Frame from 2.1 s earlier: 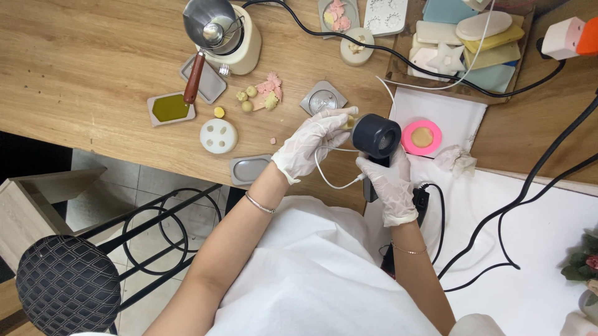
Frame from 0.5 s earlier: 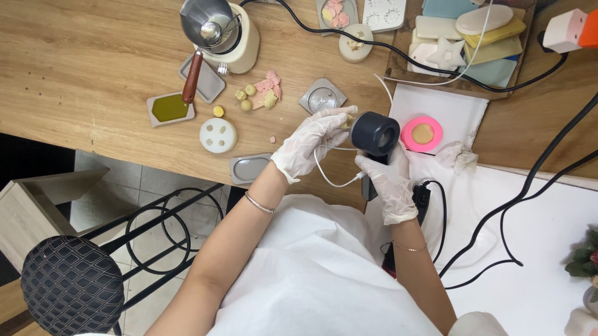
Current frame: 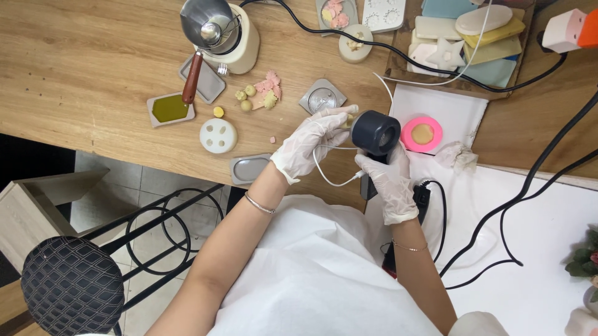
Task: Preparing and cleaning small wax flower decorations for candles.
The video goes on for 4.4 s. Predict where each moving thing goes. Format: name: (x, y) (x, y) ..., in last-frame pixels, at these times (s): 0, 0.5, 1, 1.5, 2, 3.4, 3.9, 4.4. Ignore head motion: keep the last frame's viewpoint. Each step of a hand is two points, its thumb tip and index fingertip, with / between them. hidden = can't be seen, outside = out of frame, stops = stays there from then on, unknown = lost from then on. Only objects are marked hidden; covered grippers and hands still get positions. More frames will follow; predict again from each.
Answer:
dark handheld fan: (376, 143) (374, 144) (379, 141) (369, 142) (355, 139) (285, 117) stops
small pale yellow wax flower: (349, 119) (347, 121) (344, 120) (338, 116) (280, 101) (161, 120) (163, 121) (173, 123)
small metal ladle spoon: (216, 29) (216, 29) (216, 29) (216, 29) (216, 29) (215, 29) (224, 25) (228, 23)
left hand: (341, 117)/(352, 110) (341, 119)/(352, 108) (337, 116)/(350, 106) (329, 110)/(341, 106) (267, 94)/(283, 95) (151, 121)/(169, 114) (157, 122)/(171, 114) (165, 125)/(182, 118)
right hand: (357, 157)/(366, 141) (356, 160)/(365, 143) (361, 156)/(372, 139) (354, 156)/(364, 134) (357, 149)/(368, 135) (165, 2)/(167, 0) outside outside

